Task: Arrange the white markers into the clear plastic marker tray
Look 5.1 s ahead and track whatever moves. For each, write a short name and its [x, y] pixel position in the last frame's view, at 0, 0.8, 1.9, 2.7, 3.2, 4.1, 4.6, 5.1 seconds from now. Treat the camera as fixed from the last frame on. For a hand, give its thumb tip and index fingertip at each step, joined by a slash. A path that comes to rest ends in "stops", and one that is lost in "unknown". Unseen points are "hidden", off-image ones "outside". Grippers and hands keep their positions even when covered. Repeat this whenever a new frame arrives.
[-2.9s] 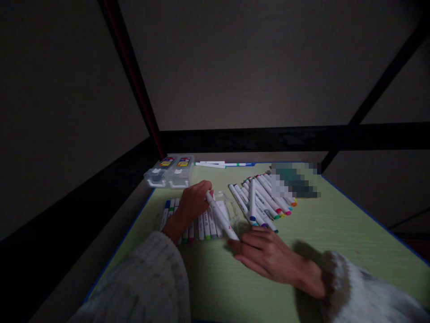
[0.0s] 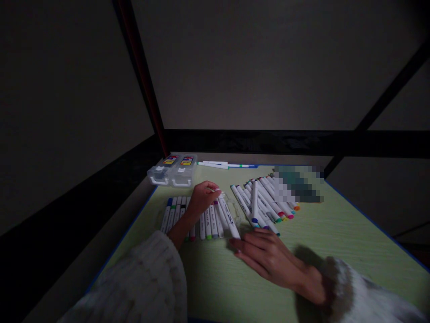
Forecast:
white marker with pink ends: [228, 218] [226, 217] [224, 214] [224, 214] [225, 213] [225, 213] [228, 209] [238, 209]
left hand: [221, 192]/[219, 190] [214, 194]/[219, 192] [215, 195]/[218, 189] [220, 197]/[219, 188] [221, 197]/[221, 189] [222, 197]/[221, 188] [225, 193]/[225, 183] [222, 192]/[224, 183]
right hand: [239, 255]/[230, 246] [233, 248]/[226, 237] [230, 240]/[222, 227] [230, 240]/[221, 227] [231, 241]/[222, 227] [233, 241]/[222, 228] [236, 242]/[224, 233] [235, 240]/[234, 242]

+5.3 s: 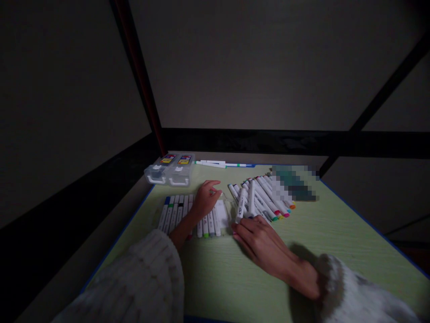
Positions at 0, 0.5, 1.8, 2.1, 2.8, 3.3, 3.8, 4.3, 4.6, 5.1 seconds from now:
white marker with pink ends: [241, 207] [246, 203] [249, 199] stops
left hand: [219, 191]/[221, 183] [217, 193]/[221, 187] [218, 195]/[221, 192] [218, 195]/[221, 192] [218, 195]/[222, 192] [218, 195]/[222, 192] [219, 195]/[221, 193] [219, 196]/[221, 194] [216, 187]/[218, 184] [207, 175]/[210, 169]
right hand: [236, 235]/[234, 237] [242, 227]/[242, 231] [250, 221]/[246, 219] [250, 221]/[246, 218] [251, 221]/[248, 218] [249, 222]/[245, 219] [235, 241]/[231, 241] [236, 242]/[233, 244] [236, 242]/[237, 247] [236, 242]/[236, 246]

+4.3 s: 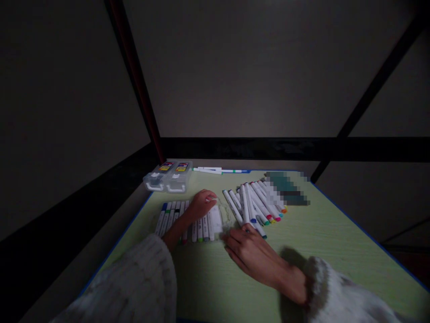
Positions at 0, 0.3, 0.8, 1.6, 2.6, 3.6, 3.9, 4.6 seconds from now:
left hand: [214, 201]/[216, 199] [211, 193]/[214, 190] [204, 181]/[206, 175] [208, 179]/[209, 170] [209, 179]/[211, 171] [207, 177]/[211, 174] [207, 177]/[211, 176] [208, 179]/[210, 179]

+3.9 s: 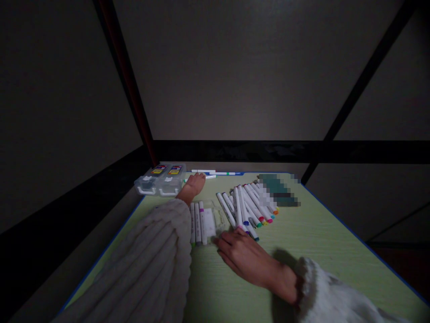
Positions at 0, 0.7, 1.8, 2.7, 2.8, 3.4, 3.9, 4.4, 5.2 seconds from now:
white marker with green ends: [200, 179] [201, 179] [205, 187] [210, 186] [210, 186] [210, 198] [207, 205] [210, 204] [205, 202]
left hand: [201, 180]/[205, 179] [202, 182]/[204, 181] [203, 189]/[209, 187] [194, 189]/[208, 180] [194, 188]/[207, 182] [196, 194]/[205, 195] [196, 197]/[203, 200] [199, 203]/[204, 202] [213, 207]/[203, 184]
right hand: [222, 249]/[221, 252] [223, 250]/[219, 249] [222, 250]/[219, 251] [222, 250]/[217, 249] [221, 250]/[216, 248] [222, 251]/[216, 249] [222, 249]/[216, 246] [224, 244]/[217, 236] [225, 246]/[213, 230]

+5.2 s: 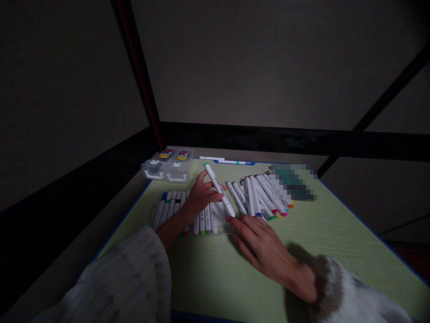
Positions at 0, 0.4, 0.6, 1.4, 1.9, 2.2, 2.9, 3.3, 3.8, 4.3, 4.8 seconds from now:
white marker with green ends: [220, 190] [224, 196] [224, 198] [219, 206] [220, 210] stops
left hand: [224, 196]/[213, 171] [229, 205]/[212, 170] [228, 207]/[215, 171] [212, 189]/[214, 182] [214, 193]/[216, 185] [216, 194]/[217, 185] stops
right hand: [237, 236]/[224, 219] [234, 236]/[224, 224] [234, 238]/[224, 227] [228, 239]/[216, 227] stops

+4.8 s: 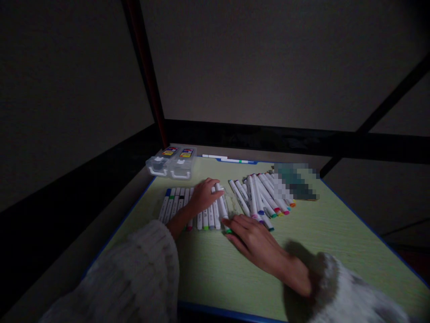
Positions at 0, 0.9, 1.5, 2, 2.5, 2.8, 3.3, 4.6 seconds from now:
white marker with green ends: [222, 207] [223, 208] [231, 200] [242, 197] [249, 193] [251, 191] stops
left hand: [221, 193]/[221, 184] [222, 192]/[221, 184] [220, 188]/[220, 183] [220, 189]/[220, 184] [220, 190]/[220, 185] [220, 191]/[220, 185] [219, 191]/[220, 186] [215, 186]/[216, 183]
right hand: [229, 235]/[221, 225] [228, 234]/[221, 226] [233, 229]/[226, 217] [238, 221]/[234, 213] [245, 216]/[242, 209] [250, 214]/[245, 207] [257, 211]/[255, 211] [245, 222]/[245, 226]

